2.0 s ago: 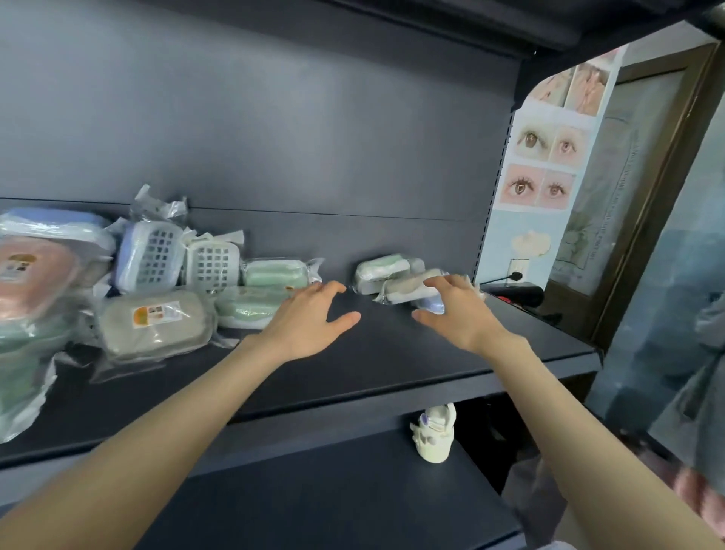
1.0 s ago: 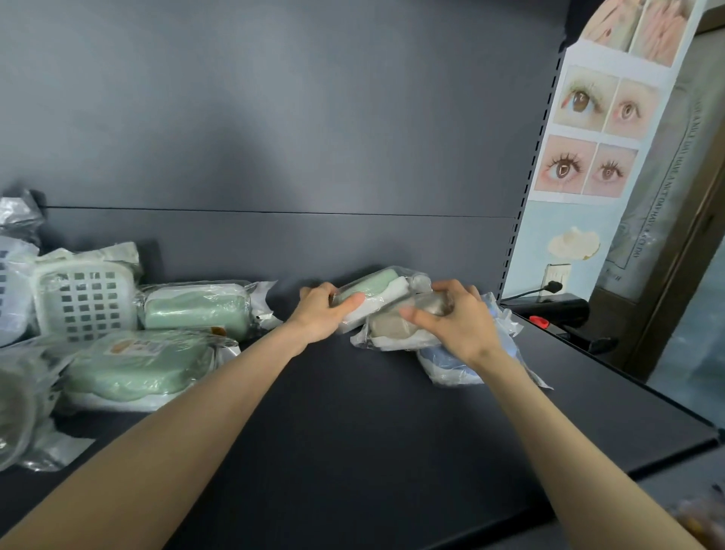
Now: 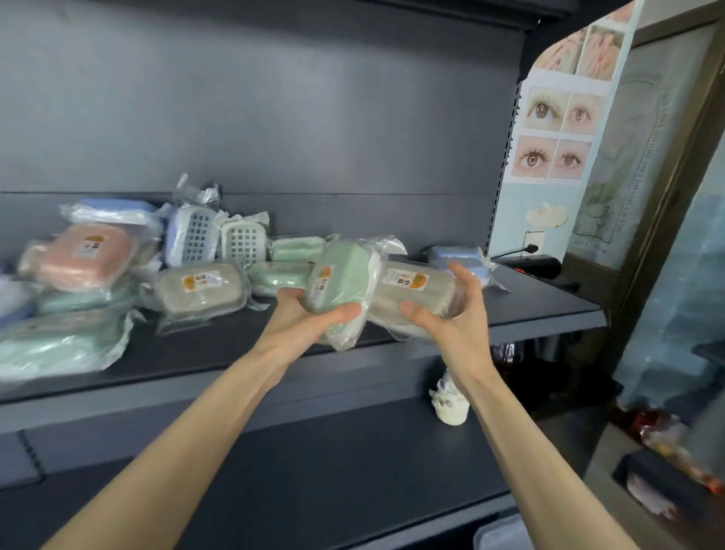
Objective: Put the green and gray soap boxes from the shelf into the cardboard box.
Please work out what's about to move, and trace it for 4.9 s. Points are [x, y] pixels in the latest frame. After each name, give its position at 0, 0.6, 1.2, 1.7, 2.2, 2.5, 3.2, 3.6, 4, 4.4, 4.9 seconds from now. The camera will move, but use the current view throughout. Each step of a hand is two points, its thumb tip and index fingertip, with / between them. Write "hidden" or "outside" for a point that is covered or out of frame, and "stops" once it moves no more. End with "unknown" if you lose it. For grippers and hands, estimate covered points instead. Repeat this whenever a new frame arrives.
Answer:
green soap box: [342, 287] outside hidden hidden hidden hidden outside outside outside outside outside
gray soap box: [412, 297] outside hidden hidden hidden outside outside outside outside outside outside
left hand: [363, 308]/[320, 290] outside unknown
right hand: [399, 305]/[443, 262] outside unknown

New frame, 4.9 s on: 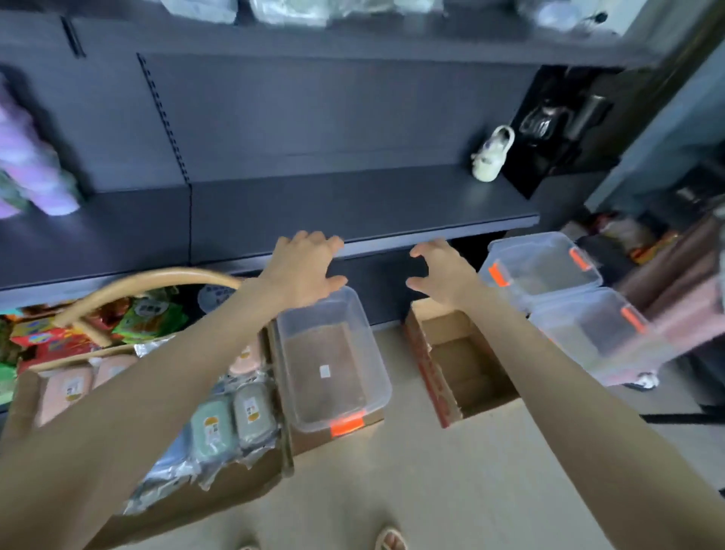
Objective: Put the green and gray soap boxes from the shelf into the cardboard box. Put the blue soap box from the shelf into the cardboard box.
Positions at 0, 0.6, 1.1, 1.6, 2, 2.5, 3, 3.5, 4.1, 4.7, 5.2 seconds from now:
blue soap box: outside outside outside outside outside [534, 1] outside outside [548, 9] [247, 259] [9, 413]
blue soap box: [555, 14] [555, 14] [555, 14] [555, 14] [546, 17] [561, 18] [569, 15] outside [577, 33] [342, 234] [138, 353]
left hand: [347, 276]/[338, 241] [550, 99]/[546, 50] [550, 12]/outside outside outside outside/[512, 2] outside outside [552, 13]/[501, 18] [240, 259]/[213, 266] [3, 415]/[2, 412]
right hand: [408, 280]/[411, 254] [601, 116]/[607, 79] [590, 26]/outside [567, 3]/outside [557, 1]/outside [569, 1]/[569, 7] [569, 1]/outside outside [584, 28]/[589, 22] [342, 227]/[343, 200] [121, 351]/[142, 329]

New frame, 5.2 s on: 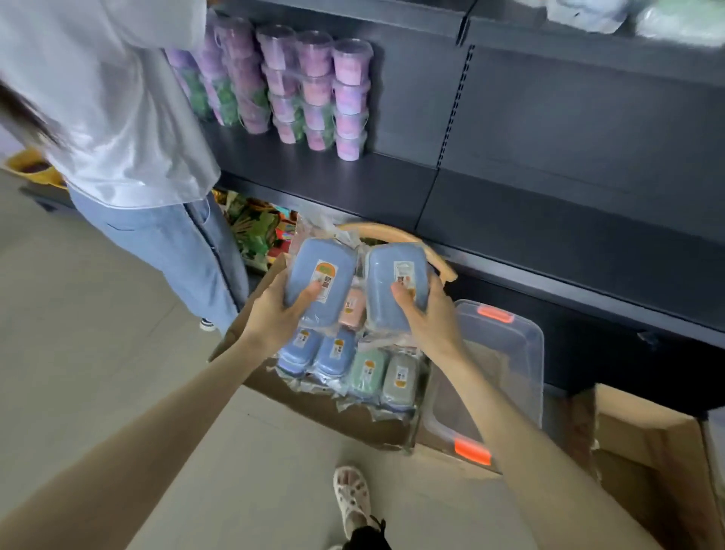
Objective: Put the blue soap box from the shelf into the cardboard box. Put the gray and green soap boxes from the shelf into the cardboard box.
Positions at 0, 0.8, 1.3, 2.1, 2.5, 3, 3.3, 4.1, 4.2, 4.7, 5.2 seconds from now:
blue soap box: [321, 282] [256, 300] [262, 318] hidden hidden hidden hidden hidden hidden hidden hidden
blue soap box: [397, 287] [300, 313] [295, 326] [263, 319] [264, 323] stops
left hand: [319, 282]/[310, 279] [255, 303]/[242, 307] [265, 321]/[251, 319] [251, 312]/[255, 311] [249, 321]/[253, 321] [283, 264]/[292, 255] [364, 228]/[380, 203] outside outside outside outside
right hand: [393, 280]/[406, 271] [293, 303]/[321, 305] [287, 316]/[317, 322] [261, 316]/[281, 316] [271, 328]/[280, 315] [318, 279]/[332, 262] [407, 261]/[424, 237] outside outside outside outside

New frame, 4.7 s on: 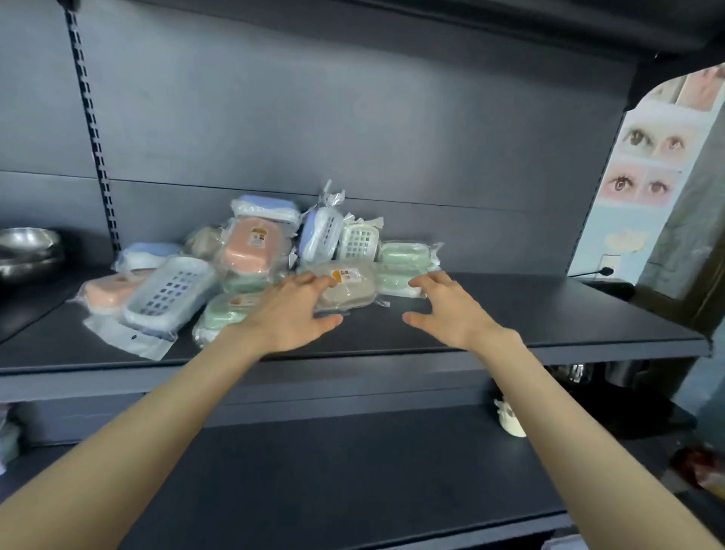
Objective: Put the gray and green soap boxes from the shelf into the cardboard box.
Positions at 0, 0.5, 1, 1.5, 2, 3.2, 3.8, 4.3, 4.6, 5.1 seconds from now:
gray soap box: [343, 286] [346, 285] [346, 287] [358, 261] [287, 377] hidden outside outside outside outside
green soap box: [399, 284] [397, 276] [399, 287] [423, 270] [413, 367] outside outside outside outside outside
left hand: [343, 314]/[336, 275] [370, 274]/[345, 244] [375, 285]/[329, 271] [377, 251]/[323, 246] [293, 355]/[257, 346] unknown
right hand: [404, 313]/[410, 280] [398, 271]/[402, 257] [393, 280]/[414, 272] [412, 273]/[425, 265] [381, 383]/[440, 345] unknown

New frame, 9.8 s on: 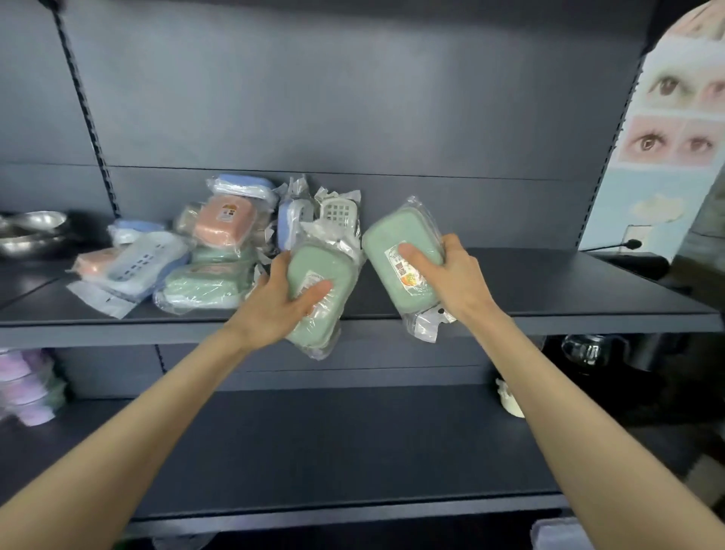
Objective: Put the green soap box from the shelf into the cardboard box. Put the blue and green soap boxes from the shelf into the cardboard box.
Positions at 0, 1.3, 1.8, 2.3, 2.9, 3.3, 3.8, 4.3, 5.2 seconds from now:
green soap box: [318, 294] hidden outside outside outside outside outside outside hidden
green soap box: [404, 260] outside outside outside outside outside outside outside hidden
right hand: [401, 246]/[424, 253] outside outside outside outside outside outside outside [217, 357]/[246, 310]

